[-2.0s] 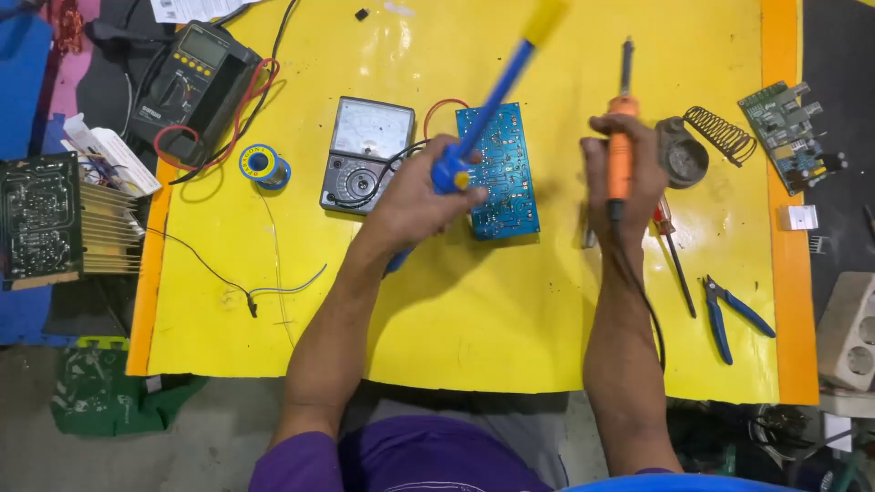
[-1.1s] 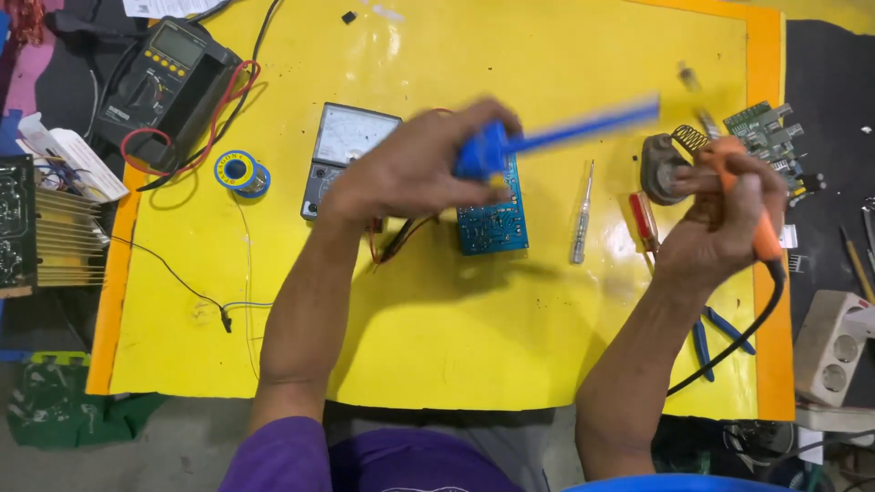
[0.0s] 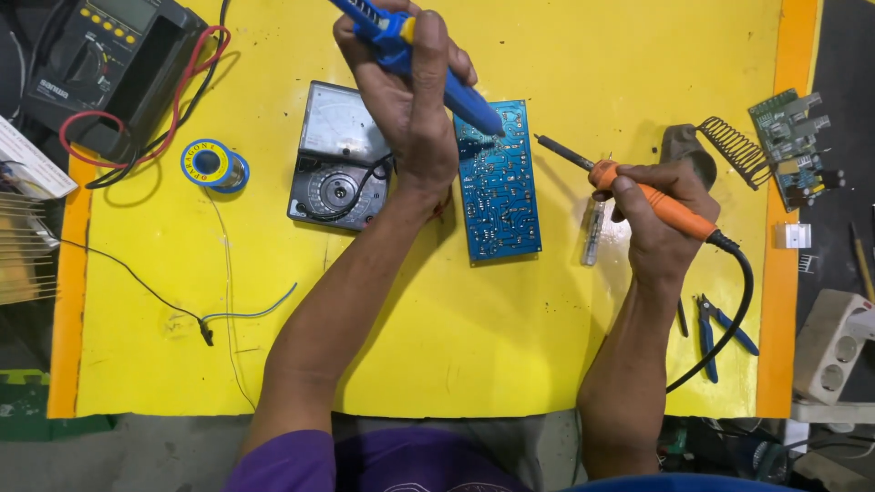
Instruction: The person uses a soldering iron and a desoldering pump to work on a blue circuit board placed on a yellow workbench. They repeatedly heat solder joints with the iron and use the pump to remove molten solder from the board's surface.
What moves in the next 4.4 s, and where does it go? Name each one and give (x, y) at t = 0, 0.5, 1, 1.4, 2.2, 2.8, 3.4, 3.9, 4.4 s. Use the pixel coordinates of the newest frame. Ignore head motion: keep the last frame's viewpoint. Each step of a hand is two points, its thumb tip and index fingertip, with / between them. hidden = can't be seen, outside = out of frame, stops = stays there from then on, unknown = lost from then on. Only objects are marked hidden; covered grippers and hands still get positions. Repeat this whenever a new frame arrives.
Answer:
blue desoldering pump: (403, 52) (430, 59) (444, 67) (445, 66) (417, 28) (549, 266) (393, 33) (432, 56) (433, 57)
orange soldering iron: (623, 186) (611, 188) (607, 189) (608, 189) (743, 177) (678, 173) (619, 166) (625, 186) (619, 186)
left hand: (431, 27)/(404, 20) (463, 45)/(437, 31) (481, 48)/(452, 33) (481, 47)/(453, 30) (494, 16)/(417, 2) (571, 268)/(585, 253) outside (468, 24)/(440, 20) (474, 24)/(445, 18)
right hand: (620, 177)/(624, 178) (607, 182)/(613, 181) (602, 183)/(607, 179) (604, 183)/(609, 179) (762, 183)/(763, 173) (697, 244)/(681, 184) (628, 166)/(619, 155) (637, 180)/(628, 190) (630, 182)/(619, 183)

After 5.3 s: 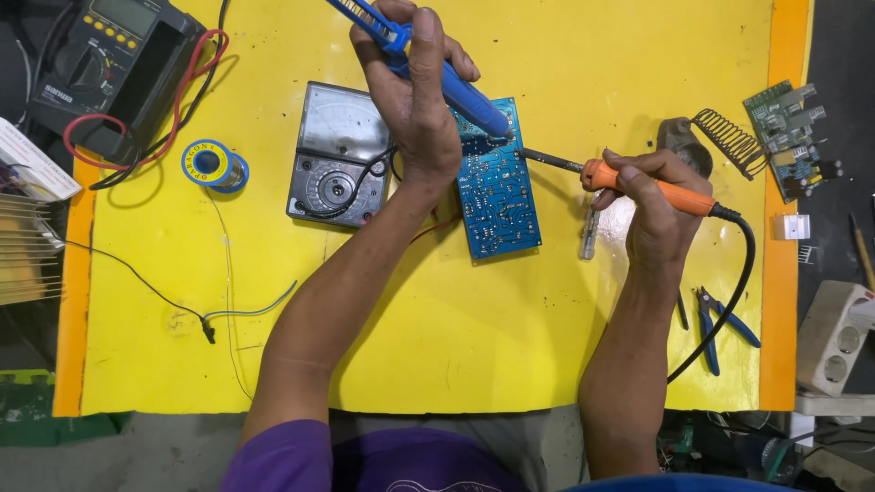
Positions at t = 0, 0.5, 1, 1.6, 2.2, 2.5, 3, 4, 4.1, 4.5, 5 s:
blue desoldering pump: (410, 57) (409, 55) (409, 54) (413, 53) (426, 61) (432, 62) (428, 58) (531, 250) (526, 250) (497, 216) (426, 45)
orange soldering iron: (615, 179) (615, 180) (623, 178) (621, 179) (615, 179) (615, 179) (621, 179) (695, 164) (659, 170) (814, 176) (710, 156)
left hand: (425, 24)/(413, 16) (424, 22)/(414, 16) (428, 22)/(412, 17) (432, 24)/(418, 18) (443, 29)/(429, 20) (452, 34)/(435, 24) (446, 30)/(430, 21) (549, 254)/(563, 242) (551, 262)/(564, 246) (487, 234)/(510, 214) outside/(444, 3)
right hand: (624, 173)/(612, 170) (624, 172)/(616, 179) (633, 171)/(625, 180) (631, 172)/(624, 180) (624, 172)/(615, 176) (624, 173)/(618, 177) (627, 172)/(620, 177) (726, 214)/(691, 159) (708, 218)/(671, 160) (864, 215)/(820, 175) (695, 170)/(718, 148)

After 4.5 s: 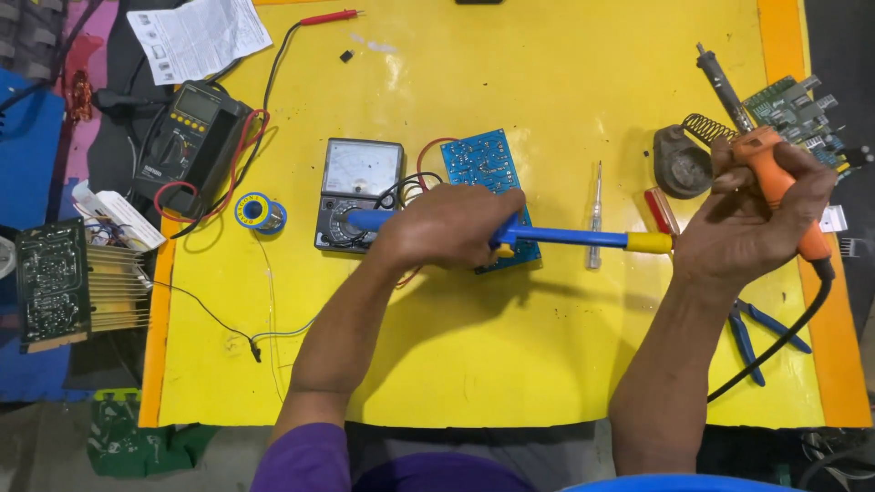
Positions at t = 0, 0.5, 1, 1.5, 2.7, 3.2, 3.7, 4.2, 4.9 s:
blue desoldering pump: (485, 231) (385, 97) (411, 119) (408, 123) (392, 117) (389, 111) (361, 101) (378, 103) (380, 98)
orange soldering iron: (766, 159) (670, 154) (622, 198) (596, 193) (600, 183) (557, 170) (583, 165) (605, 160) (604, 186)
left hand: (478, 247)/(498, 229) (389, 62)/(398, 65) (420, 90)/(420, 92) (417, 101)/(409, 94) (390, 85)/(394, 84) (351, 92)/(390, 84) (329, 79)/(365, 75) (377, 75)/(376, 78) (379, 81)/(379, 70)
right hand: (816, 188)/(776, 157) (659, 169)/(677, 147) (627, 192)/(621, 194) (599, 188)/(592, 189) (602, 174)/(594, 171) (538, 193)/(549, 168) (570, 180)/(573, 165) (594, 173)/(608, 149) (609, 170)/(600, 188)

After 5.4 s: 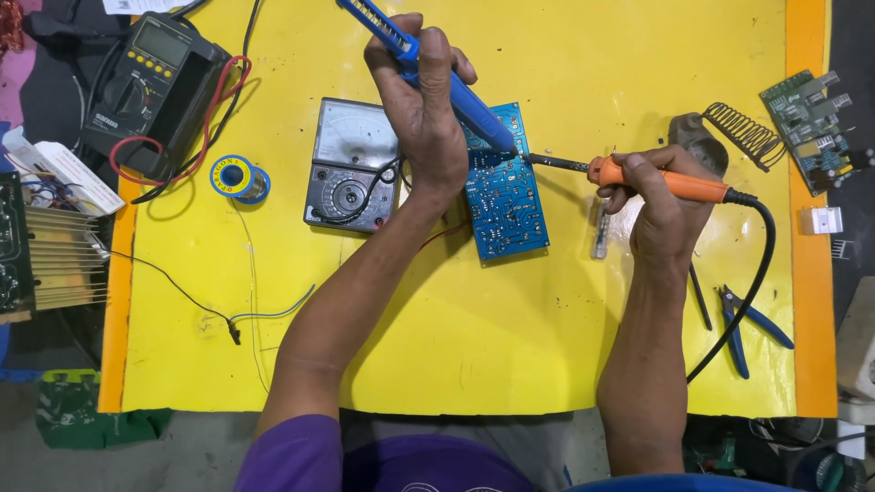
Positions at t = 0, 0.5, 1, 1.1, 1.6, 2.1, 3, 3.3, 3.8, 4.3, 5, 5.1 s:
blue desoldering pump: (421, 66) (428, 68) (428, 71) (428, 71) (387, 50) (533, 228) (430, 57) (411, 59) (442, 73) (446, 78) (450, 80) (442, 76)
orange soldering iron: (623, 175) (619, 177) (620, 176) (621, 176) (694, 161) (726, 138) (679, 171) (639, 175) (639, 185) stops
left hand: (430, 42)/(423, 30) (439, 45)/(428, 32) (440, 51)/(429, 36) (438, 50)/(430, 38) (395, 22)/(378, 4) (532, 224)/(552, 217) (488, 35)/(472, 22) (406, 8)/(411, 32) (458, 35)/(448, 45) (462, 40)/(452, 48) (467, 48)/(456, 54) (458, 43)/(449, 50)
right hand: (629, 160)/(626, 177) (625, 161)/(623, 178) (625, 161)/(624, 178) (625, 161)/(624, 180) (722, 155)/(705, 151) (780, 179)/(740, 129) (705, 160)/(684, 164) (655, 157)/(653, 185) (653, 173)/(648, 189) (649, 170)/(637, 182) stops

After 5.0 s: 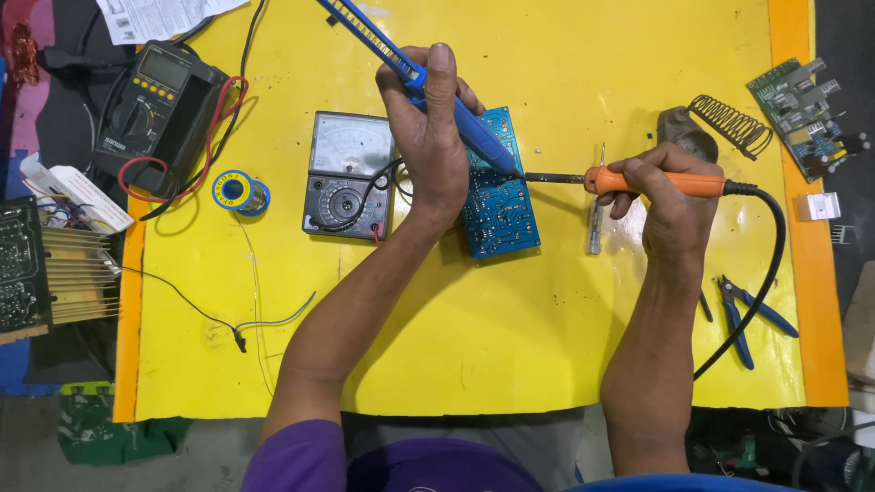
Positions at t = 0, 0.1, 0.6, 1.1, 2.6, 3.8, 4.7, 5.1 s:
blue desoldering pump: (427, 87) (419, 84) (420, 84) (422, 88) (368, 48) (384, 69) stops
orange soldering iron: (621, 182) (620, 183) (621, 182) (622, 182) (648, 145) (590, 154) stops
left hand: (439, 56)/(433, 63) (430, 52)/(425, 60) (430, 52)/(428, 59) (441, 62)/(430, 64) (395, 20)/outside (397, 44)/(384, 39) (383, 46)/(375, 39) (383, 45)/(374, 40)
right hand: (630, 168)/(616, 178) (628, 167)/(616, 179) (631, 167)/(619, 181) (633, 171)/(621, 179) (659, 137)/(651, 136) (595, 143)/(588, 152) stops

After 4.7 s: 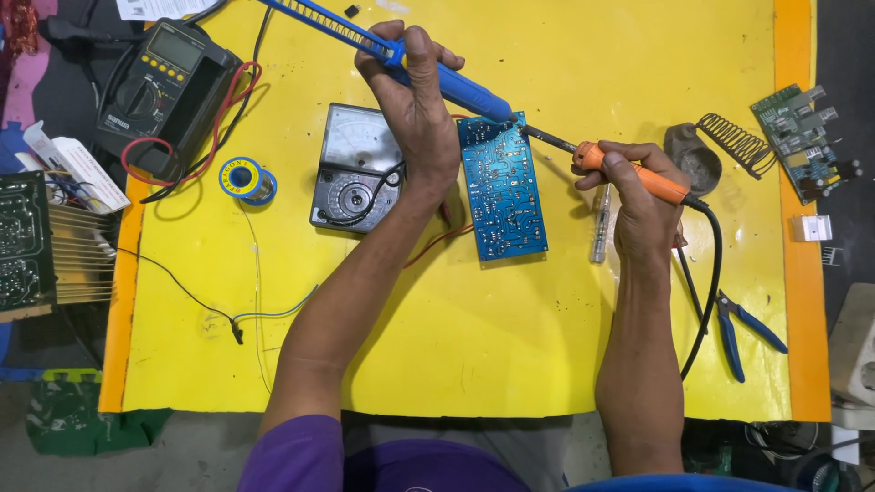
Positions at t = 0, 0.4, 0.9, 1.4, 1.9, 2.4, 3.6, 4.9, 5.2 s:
blue desoldering pump: (407, 63) (407, 63) (410, 62) (410, 63) (351, 33) (542, 241) (322, 48) (442, 74) (442, 71)
orange soldering iron: (604, 164) (605, 164) (606, 164) (606, 163) (681, 154) (736, 164) (525, 176) (618, 189) (616, 190)
blue circuit board: (502, 186) (502, 186) (502, 186) (502, 186) (502, 186) (502, 186) (489, 171) (485, 147) (485, 147)
left hand: (415, 40)/(404, 34) (414, 40)/(403, 34) (415, 41)/(407, 35) (418, 42)/(407, 34) (364, 9)/outside (532, 239)/(556, 227) (380, 1)/(343, 7) (466, 41)/(456, 44) (467, 40)/(456, 44)
right hand: (608, 157)/(599, 155) (610, 156)/(601, 157) (612, 156)/(601, 157) (614, 152)/(603, 158) (700, 150)/(689, 143) (781, 197)/(749, 160) (511, 246)/(506, 187) (632, 178)/(627, 195) (628, 181)/(620, 189)

